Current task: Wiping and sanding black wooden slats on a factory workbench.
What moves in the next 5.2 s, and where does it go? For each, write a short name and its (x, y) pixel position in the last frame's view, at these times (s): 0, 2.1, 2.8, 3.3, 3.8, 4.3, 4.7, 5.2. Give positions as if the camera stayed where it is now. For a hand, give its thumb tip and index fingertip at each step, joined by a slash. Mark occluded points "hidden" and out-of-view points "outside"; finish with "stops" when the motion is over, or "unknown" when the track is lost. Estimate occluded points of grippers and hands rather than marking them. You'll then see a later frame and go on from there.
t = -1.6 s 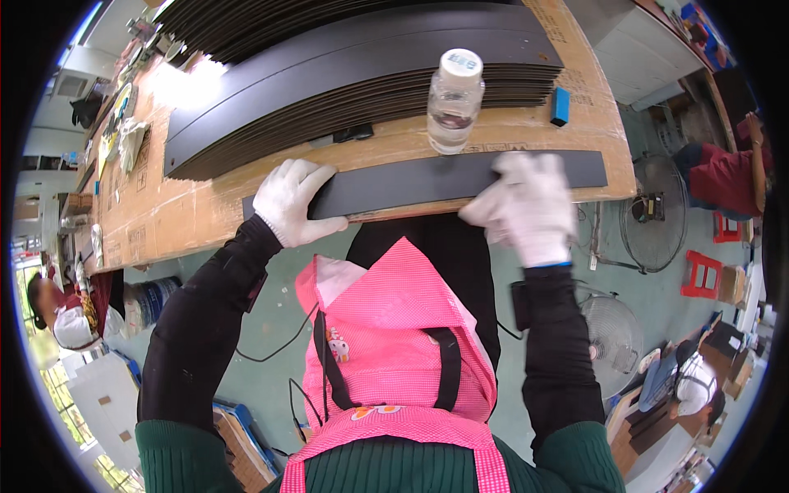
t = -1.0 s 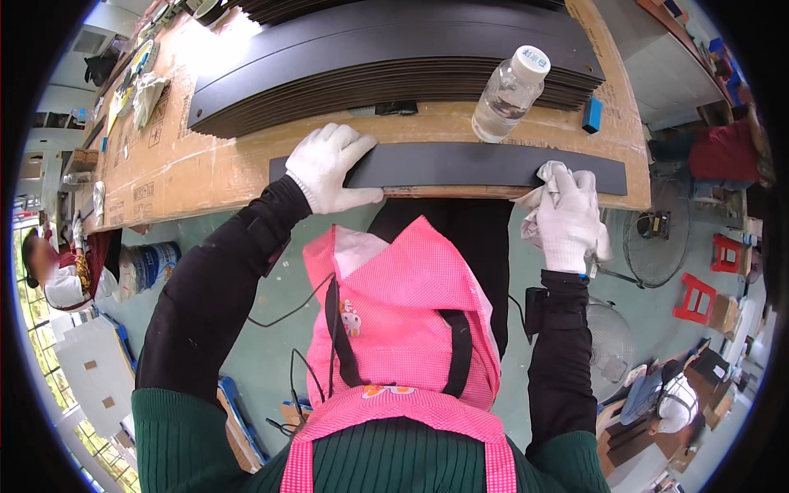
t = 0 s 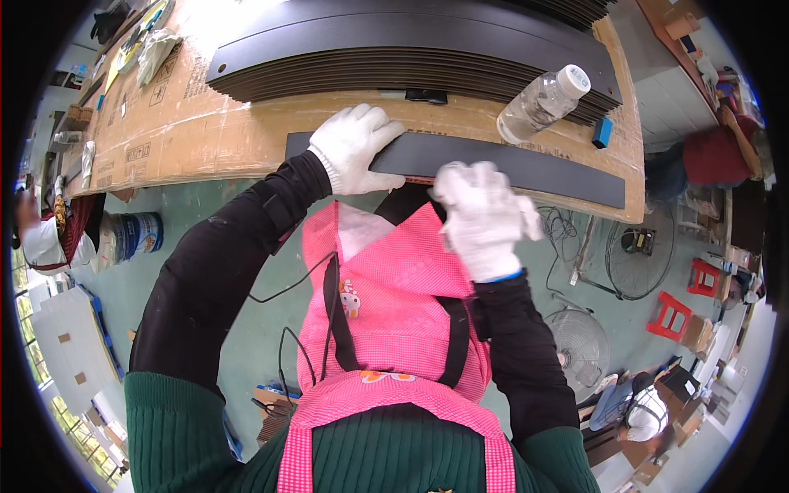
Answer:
black wooden slat: (456, 155) (447, 173) (421, 164) (401, 161) (427, 168) (430, 182) stops
white wiping cloth: (487, 207) (575, 221) (576, 213) (608, 181) (625, 188) stops
blue sanding block: (602, 132) (602, 132) (602, 132) (602, 132) (612, 173) (572, 215) (565, 207) (568, 207)
left hand: (393, 179)/(398, 128) (401, 194)/(403, 137) (329, 183)/(335, 130) (313, 183)/(322, 119) (392, 188)/(411, 134) (383, 193)/(410, 138) stops
right hand: (465, 198)/(466, 183) (568, 194)/(576, 186) (576, 188)/(588, 181) (613, 126)/(628, 119) (621, 181)/(632, 155) (571, 223)/(594, 205) (565, 216)/(590, 198) (563, 215)/(587, 198)

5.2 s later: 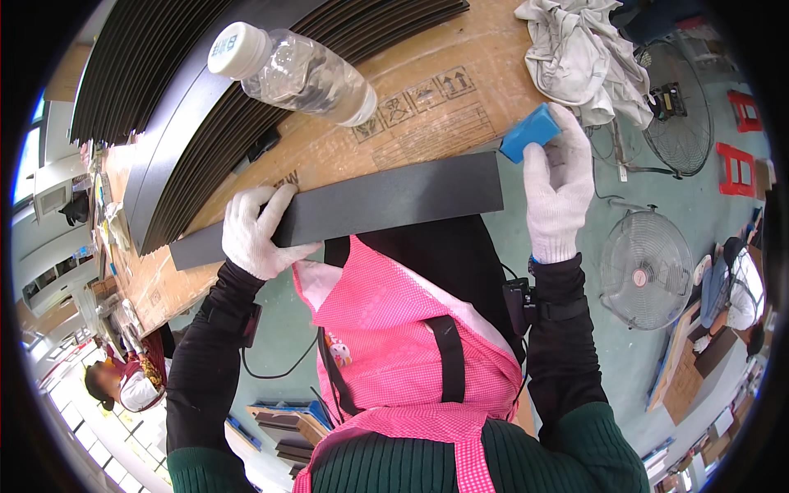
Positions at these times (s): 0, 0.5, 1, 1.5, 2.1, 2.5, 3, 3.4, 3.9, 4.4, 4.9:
black wooden slat: (348, 207) (346, 204) (345, 203) (347, 204) (345, 202) (343, 200) (324, 163) (320, 168) (326, 197) stops
blue sanding block: (529, 133) (550, 154) (530, 207) (527, 152) (522, 140) (539, 221) (568, 216) (555, 200) (538, 121) (492, 82) (479, 90)
left hand: (311, 244)/(290, 185) (307, 242)/(290, 184) (306, 241)/(289, 184) (305, 241)/(291, 184) (305, 240)/(292, 183) (306, 237)/(292, 181) (278, 188)/(267, 178) (288, 187)/(281, 164) (304, 240)/(282, 187) stops
right hand: (525, 149)/(546, 106) (543, 168)/(575, 128) (519, 221)/(557, 192) (515, 170)/(551, 135) (521, 160)/(554, 124) (533, 236)/(565, 202) (567, 225)/(597, 194) (556, 208)/(589, 175) (535, 132)/(566, 91) (499, 95)/(492, 46) (497, 98)/(498, 49)

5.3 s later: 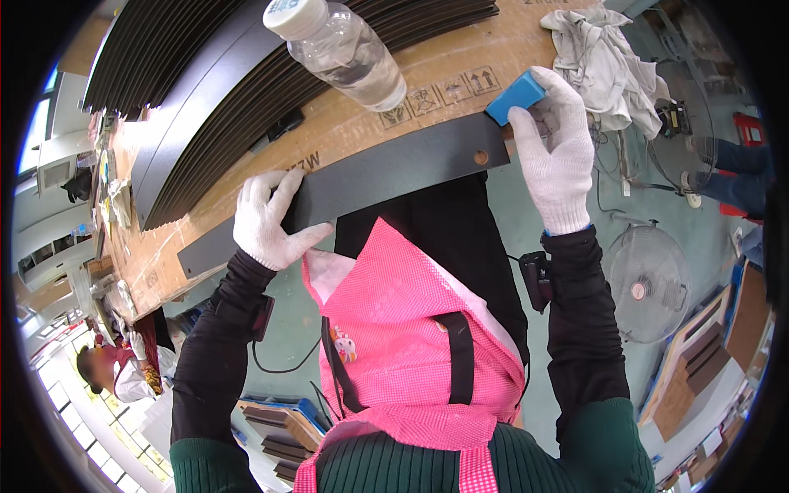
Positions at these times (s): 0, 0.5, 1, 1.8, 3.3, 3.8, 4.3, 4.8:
black wooden slat: (345, 185) (345, 180) (327, 186) (290, 176) (305, 149) (308, 150) (312, 153) (306, 149)
blue sanding block: (514, 99) (554, 188) (563, 196) (289, 238) (216, 250) (165, 216) (172, 249) (163, 228)
left hand: (317, 230)/(298, 173) (316, 225)/(298, 168) (353, 211)/(327, 156) (370, 179)/(343, 136) (364, 158)/(358, 126) (379, 169)/(375, 137) (391, 177)/(386, 149) (382, 169)/(379, 141)
right hand: (515, 113)/(533, 71) (549, 203)/(580, 168) (566, 206)/(585, 172) (285, 268)/(281, 185) (222, 240)/(204, 254) (169, 223)/(155, 204) (175, 247)/(159, 247) (168, 231)/(153, 227)

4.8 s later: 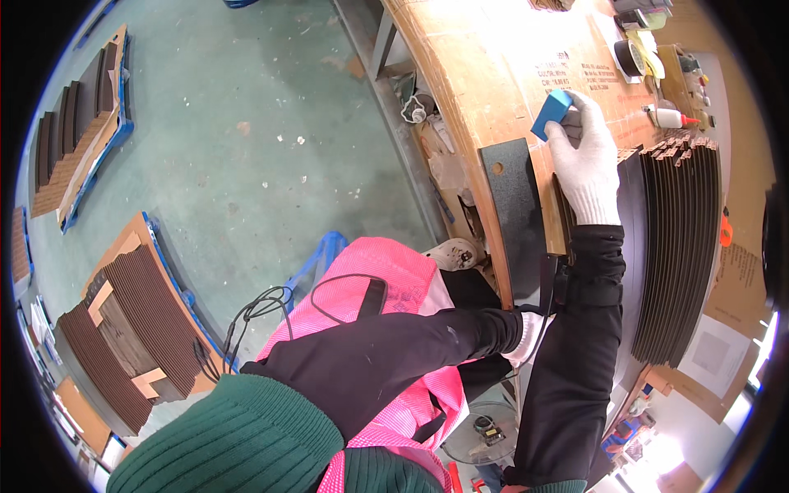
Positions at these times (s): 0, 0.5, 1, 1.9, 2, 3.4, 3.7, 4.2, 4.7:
black wooden slat: (530, 279) (523, 280) (524, 279) (521, 276) (524, 280) (525, 286) (521, 302) (604, 387) (647, 288)
blue sanding block: (551, 115) (549, 122) (564, 222) (516, 116) (535, 117) (523, 442) (492, 451) (477, 408) (487, 369)
left hand: (529, 376)/(535, 360) (515, 371)/(519, 356) (526, 364)/(528, 351) (510, 363)/(523, 341) (512, 365)/(524, 343) (508, 168)/(532, 136) (496, 290)/(539, 276) (594, 334)/(659, 346) (648, 282)/(666, 255)
right hand: (545, 125)/(558, 92) (544, 131)/(569, 110) (555, 226)/(578, 209) (522, 133)/(522, 95) (538, 131)/(539, 94) (492, 426)/(520, 409) (465, 439)/(490, 425) (467, 402)/(476, 383) (483, 374)/(487, 347)

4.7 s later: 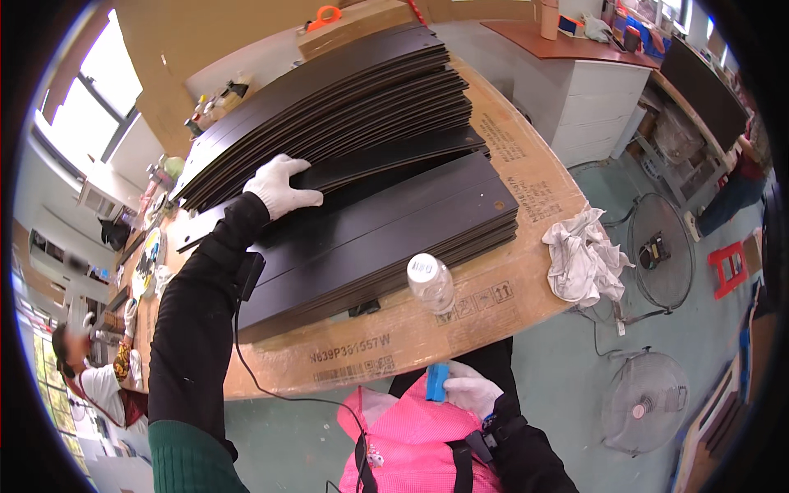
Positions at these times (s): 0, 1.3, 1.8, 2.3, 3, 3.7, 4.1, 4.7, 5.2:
black wooden slat: (345, 175) (353, 193) (353, 193) hidden hidden hidden hidden hidden hidden
black wooden slat: (364, 250) (363, 233) (365, 238) (365, 243) (450, 329) (431, 324) (439, 324) (440, 320) (446, 322)
white wiping cloth: (584, 259) (584, 259) (584, 259) (568, 267) (594, 336) (478, 340) (642, 271) (616, 273) (549, 318)
blue sanding block: (436, 381) (432, 394) (548, 219) (536, 217) (518, 214) stops
left hand: (318, 200)/(303, 167) (309, 305)/(288, 265) (297, 306)/(274, 267) (285, 306)/(264, 272) (371, 397)/(339, 358) (385, 373)/(365, 341) (391, 371)/(368, 339) (396, 366)/(372, 336) (404, 361)/(381, 333)
right hand: (448, 382)/(428, 368) (438, 393)/(423, 379) (547, 204)/(555, 190) (544, 228)/(562, 213) (618, 296)/(619, 286) (429, 338)/(423, 327) (648, 234)/(649, 237) (597, 253)/(595, 239) (529, 295)/(528, 287)

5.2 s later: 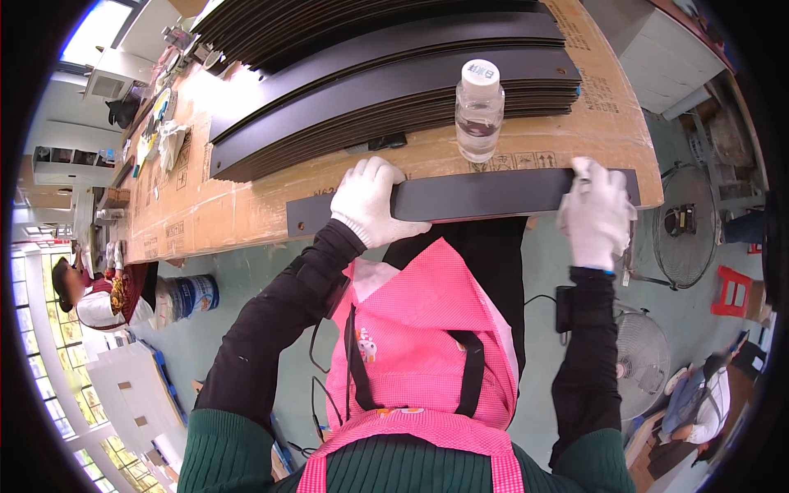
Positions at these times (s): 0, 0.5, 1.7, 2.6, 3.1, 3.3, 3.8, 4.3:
black wooden slat: (466, 196) (457, 192) (461, 197) (443, 197) (441, 194) (473, 189) stops
white wiping cloth: (592, 207) (584, 217) (357, 221) (581, 207) (588, 211) (571, 199) (642, 157) (619, 125)
small black scraper blade: (387, 142) (387, 142) (387, 142) (387, 142) (387, 142) (393, 139) (420, 187) (461, 268)
left hand: (418, 219)/(398, 180) (309, 240)/(296, 189) (315, 231)/(296, 195) (305, 235)/(291, 198) (309, 208)/(305, 183) (385, 155)/(380, 143) (371, 151)/(368, 149) (414, 294)/(433, 283)
right hand: (568, 181)/(569, 173) (565, 178)/(563, 170) (334, 239)/(325, 230) (573, 165)/(583, 167) (592, 168)/(589, 159) (568, 170)/(566, 160) (625, 110)/(629, 110) (543, 222)/(504, 240)

